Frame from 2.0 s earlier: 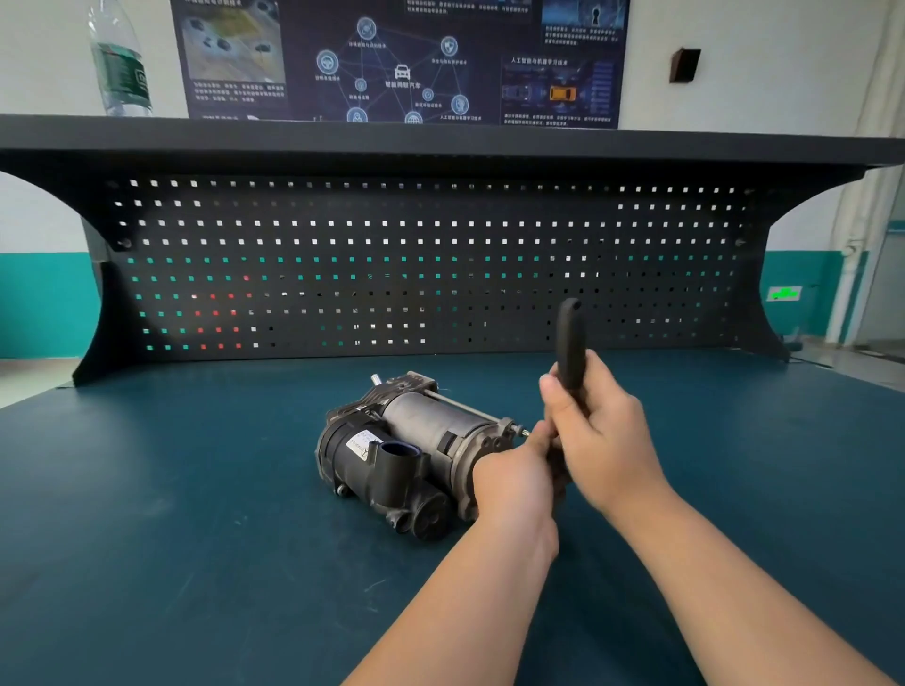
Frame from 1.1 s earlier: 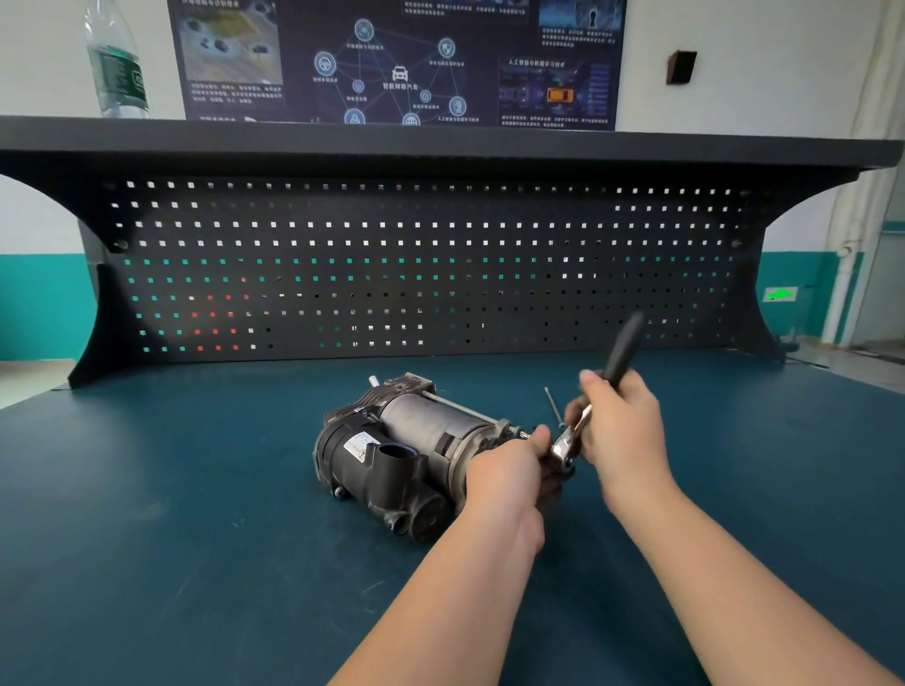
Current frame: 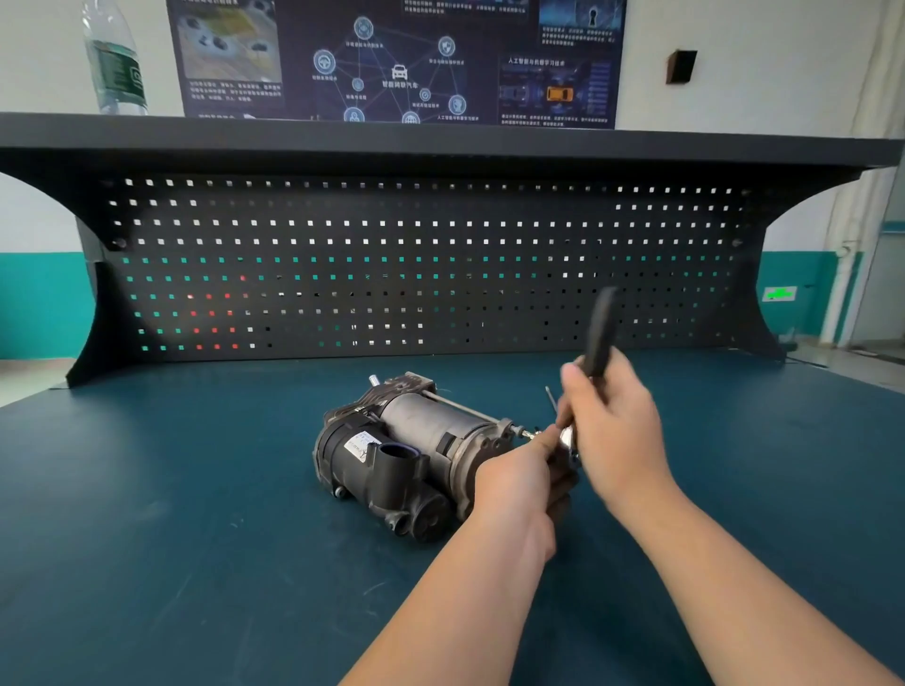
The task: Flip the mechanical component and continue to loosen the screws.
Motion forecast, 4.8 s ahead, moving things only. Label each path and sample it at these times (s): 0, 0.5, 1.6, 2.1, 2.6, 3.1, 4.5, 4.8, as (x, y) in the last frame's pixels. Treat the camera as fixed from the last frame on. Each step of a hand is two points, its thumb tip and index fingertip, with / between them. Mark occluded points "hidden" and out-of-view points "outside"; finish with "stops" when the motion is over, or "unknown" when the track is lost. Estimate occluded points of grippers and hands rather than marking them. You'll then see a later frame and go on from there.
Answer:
ratchet wrench with black handle: (591, 376) (592, 456) (578, 375) (593, 377) (589, 462) (611, 396) (598, 384) (607, 414)
right hand: (569, 363)/(571, 383) (584, 436)/(590, 434) (556, 367)/(560, 386) (573, 365)/(575, 376) (579, 445)/(585, 442) (594, 386)/(593, 393) (582, 371)/(583, 382) (593, 400)/(592, 403)

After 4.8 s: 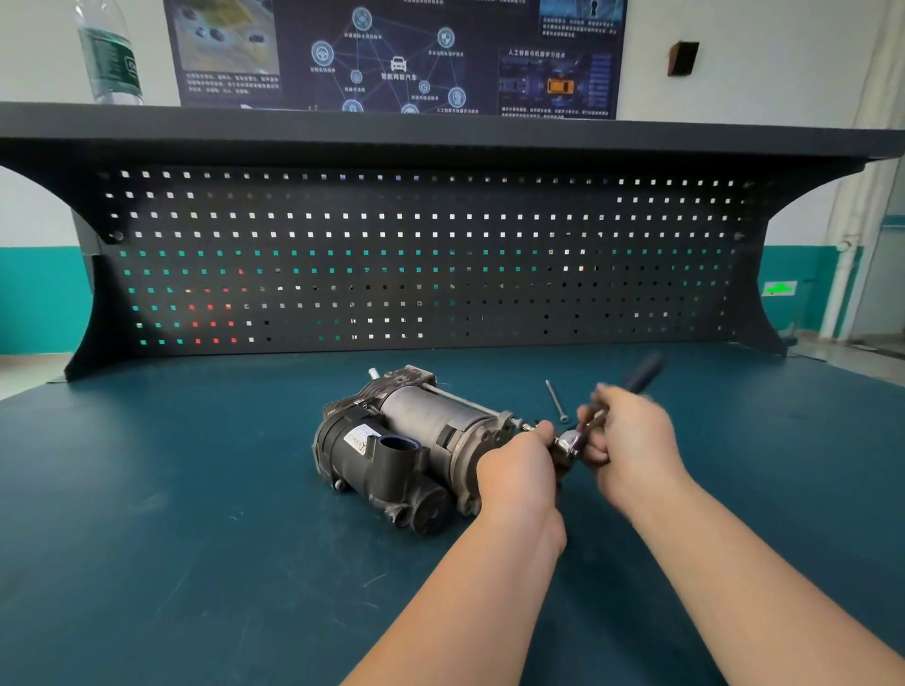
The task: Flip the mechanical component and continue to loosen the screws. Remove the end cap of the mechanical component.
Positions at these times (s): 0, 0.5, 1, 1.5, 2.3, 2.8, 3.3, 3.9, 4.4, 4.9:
black and silver compressor assembly: (407, 444) (407, 444) (407, 444) (407, 444) (407, 444) (407, 444) (407, 444) (415, 444) (416, 447) (430, 469)
ratchet wrench with black handle: (608, 406) (615, 420) (625, 430) (850, 403) (723, 391) (731, 403) (739, 408) (638, 430) (606, 438) (606, 446)
long steel bolt: (475, 406) (474, 406) (488, 411) (591, 452) (564, 346) hidden hidden hidden (550, 398) (550, 398)
small chrome bit socket: (529, 427) (548, 434) (567, 441) (747, 490) (626, 385) (640, 389) (648, 383) (536, 469) (546, 496) (552, 503)
left hand: (556, 431)/(562, 441) (554, 425)/(557, 437) (545, 421)/(564, 426) (696, 492)/(720, 502) (591, 382)/(606, 390) (548, 400)/(543, 403) (582, 377)/(593, 391) (428, 477)/(396, 423) (432, 480)/(399, 410) (322, 436)/(349, 408)
right hand: (594, 392)/(593, 395) (591, 409)/(594, 412) (601, 414)/(599, 417) (707, 367)/(693, 395) (639, 398)/(640, 397) (650, 421)/(657, 413) (662, 401)/(664, 407) (550, 368)/(539, 420) (552, 419)/(557, 440) (566, 411)/(565, 433)

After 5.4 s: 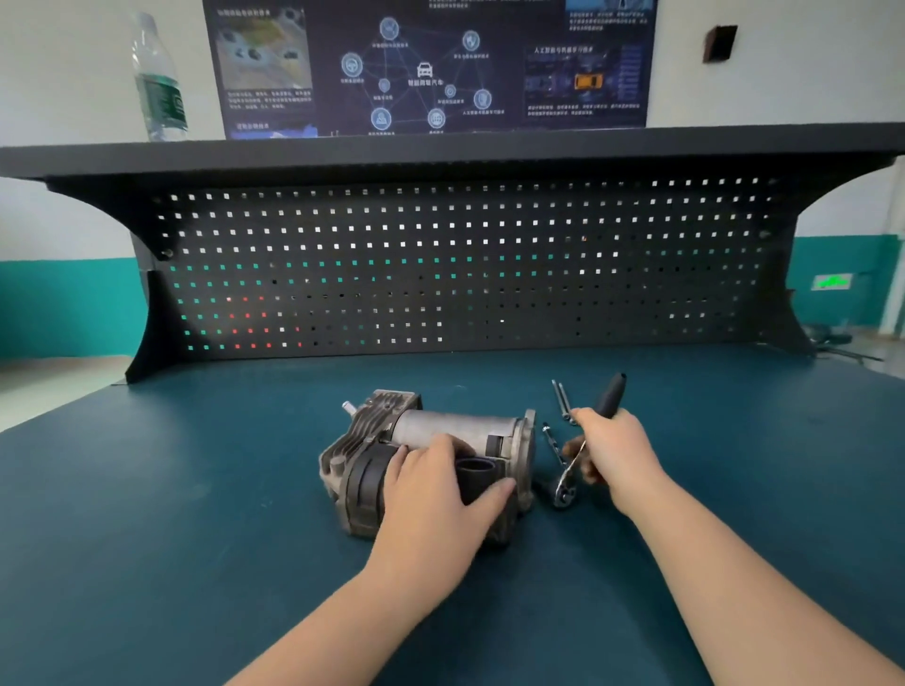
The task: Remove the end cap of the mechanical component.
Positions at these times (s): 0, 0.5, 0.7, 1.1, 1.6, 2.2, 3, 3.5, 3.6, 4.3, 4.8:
black and silver compressor assembly: (424, 453) (406, 454) (385, 453) (391, 447) (381, 453) (384, 454) (386, 455) (387, 458) (385, 457) (395, 455) (397, 452)
ratchet wrench with black handle: (590, 441) (623, 460) (616, 466) (559, 494) (559, 494) (559, 494) (559, 494) (559, 494) (559, 494) (559, 494) (567, 478)
round metal end cap: (525, 460) (525, 460) (525, 460) (525, 460) (407, 465) (416, 460) (419, 463) (451, 424) (488, 405) (498, 388) (503, 394)
left hand: (520, 476)/(476, 455) (399, 483)/(398, 458) (351, 473)/(363, 434) (391, 397)/(399, 405) (379, 405)/(402, 407) (409, 404)/(415, 417) (408, 404)/(416, 414) (411, 404)/(416, 417) (427, 409)/(421, 408) (421, 439)/(432, 396) (422, 440)/(426, 402)
right hand: (575, 412)/(578, 422) (630, 439)/(625, 443) (619, 449)/(617, 456) (581, 427)/(614, 433) (358, 483)/(445, 407) (372, 478)/(448, 440) (386, 479)/(451, 441) (438, 403)/(464, 422) (484, 378)/(493, 392) (481, 377)/(511, 390) (591, 440)/(607, 453)

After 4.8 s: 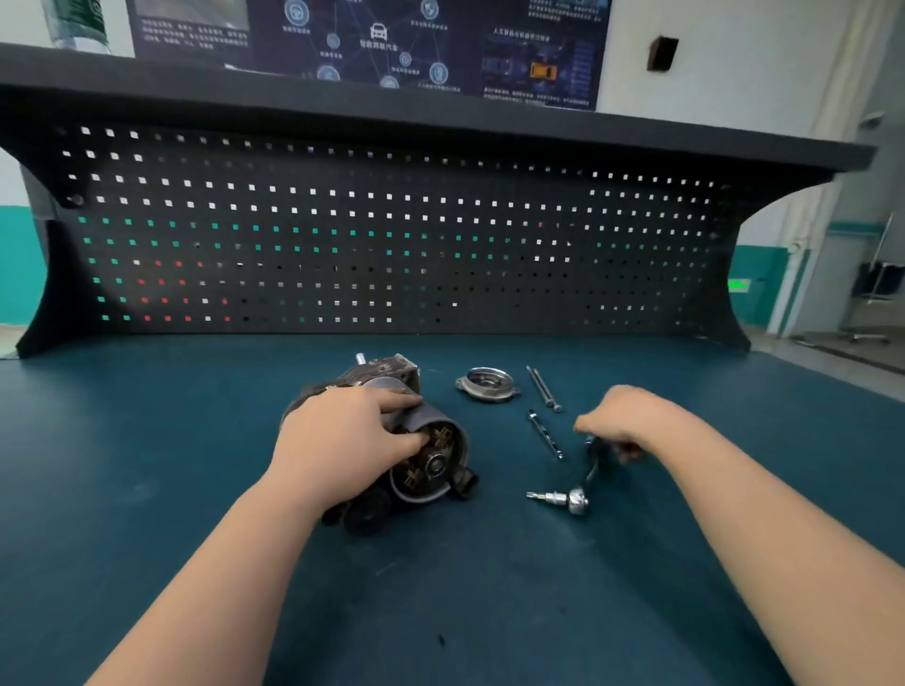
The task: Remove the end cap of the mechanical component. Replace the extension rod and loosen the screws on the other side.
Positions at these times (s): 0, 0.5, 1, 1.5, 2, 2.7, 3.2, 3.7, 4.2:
black and silver compressor assembly: (385, 441) (389, 420) (371, 430) stops
ratchet wrench with black handle: (591, 470) (625, 485) (629, 480) (687, 445) (682, 437) (559, 432) (627, 430) (614, 419) (617, 423)
chrome extension rod: (546, 436) (546, 436) (546, 436) (546, 436) (546, 436) (533, 420) (554, 405) (479, 354) (492, 333)
small chrome bit socket: (547, 496) (547, 496) (562, 494) (556, 383) (530, 390) (499, 434) (474, 406) (449, 376) (421, 345)
left hand: (426, 429)/(427, 388) (486, 405)/(464, 433) (560, 498)/(593, 478) (560, 393)/(581, 391) (518, 386)/(530, 398) (512, 417)/(518, 416) (508, 339)/(519, 366) (423, 348)/(441, 361) (444, 320)/(458, 336)
right hand: (586, 427)/(605, 441) (581, 512)/(560, 492) (584, 515)/(560, 490) (589, 386)/(579, 420) (603, 350)/(595, 396) (534, 421)/(544, 428) (522, 371)/(551, 408) (557, 331)/(544, 370) (554, 335)/(544, 376)

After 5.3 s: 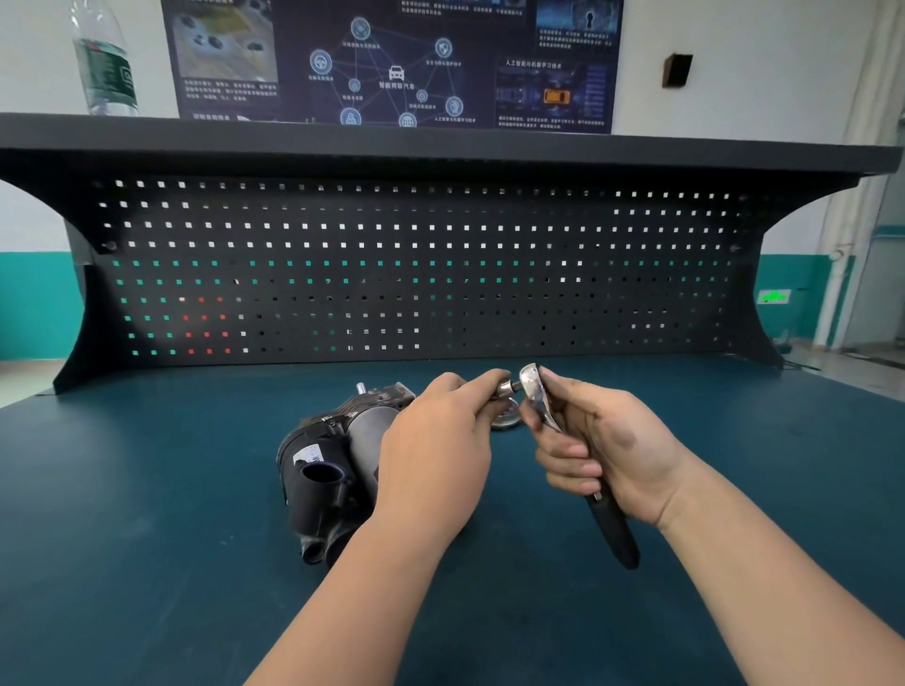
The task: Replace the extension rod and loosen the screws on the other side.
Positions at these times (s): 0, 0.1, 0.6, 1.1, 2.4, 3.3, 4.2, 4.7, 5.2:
ratchet wrench with black handle: (580, 467) (581, 466) (582, 485) (617, 458) (638, 466) (627, 471) (548, 466) (547, 475) (552, 472)
chrome extension rod: (501, 389) (502, 390) (508, 413) (527, 366) (531, 391) (528, 393) (477, 406) stops
small chrome bit socket: hidden hidden hidden hidden (457, 393) (452, 397) (425, 368) stops
left hand: (499, 389)/(512, 364) (502, 391)/(515, 361) (506, 404)/(503, 418) (457, 369)/(443, 351) (469, 392)/(481, 395) (465, 389)/(475, 401) (423, 349)/(440, 352) (423, 353)/(442, 358) (426, 348)/(451, 356)
right hand: (536, 368)/(527, 424) (538, 370)/(531, 427) (530, 386)/(544, 452) (560, 363)/(576, 386) (579, 380)/(603, 402) (573, 390)/(593, 407) (491, 413)/(522, 452) (490, 416)/(525, 458) (492, 414)/(529, 456)

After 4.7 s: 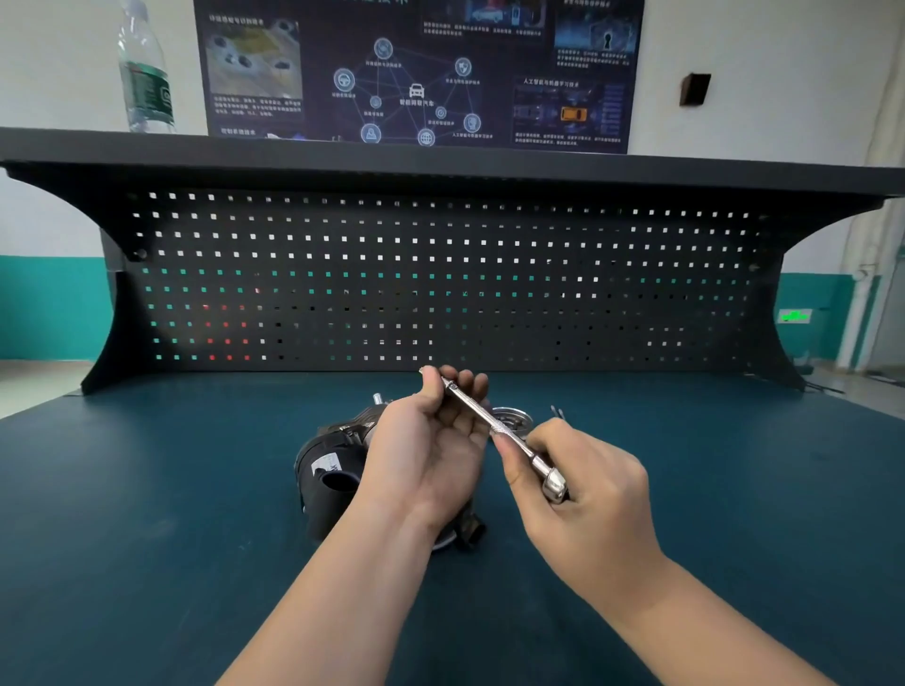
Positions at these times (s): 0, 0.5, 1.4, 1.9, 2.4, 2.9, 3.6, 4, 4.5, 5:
black and silver compressor assembly: (344, 472) (344, 472) (427, 479) (431, 478) (415, 478) (375, 452) (402, 460) (415, 465) (420, 453) (420, 443)
ratchet wrench with black handle: (566, 492) (570, 490) (654, 512) (639, 514) (639, 514) (639, 514) (639, 514) (605, 506) (635, 421) (623, 452)
chrome extension rod: (495, 424) (498, 424) (564, 460) (550, 468) (550, 468) (550, 468) (550, 468) (550, 468) (563, 405) (536, 358)
small chrome bit socket: (444, 380) (447, 377) hidden hidden (548, 456) (548, 456) (548, 456) (548, 456) (526, 419) (465, 357)
left hand: (443, 367)/(462, 373) (446, 362)/(471, 371) (455, 443)/(425, 474) (363, 442)/(325, 436) (369, 440)/(358, 433) (280, 366)/(293, 417) (402, 392)/(368, 357) (392, 397)/(359, 365) (398, 395)/(352, 368) (424, 398)/(357, 369)
right hand: (509, 431)/(543, 475) (511, 430)/(547, 472) (548, 450)/(554, 453) (535, 465)/(528, 426) (447, 557)/(467, 493) (414, 515)/(441, 447) (539, 385)/(527, 429) (575, 519)/(590, 504) (619, 412)/(612, 419) (599, 395)/(583, 417)

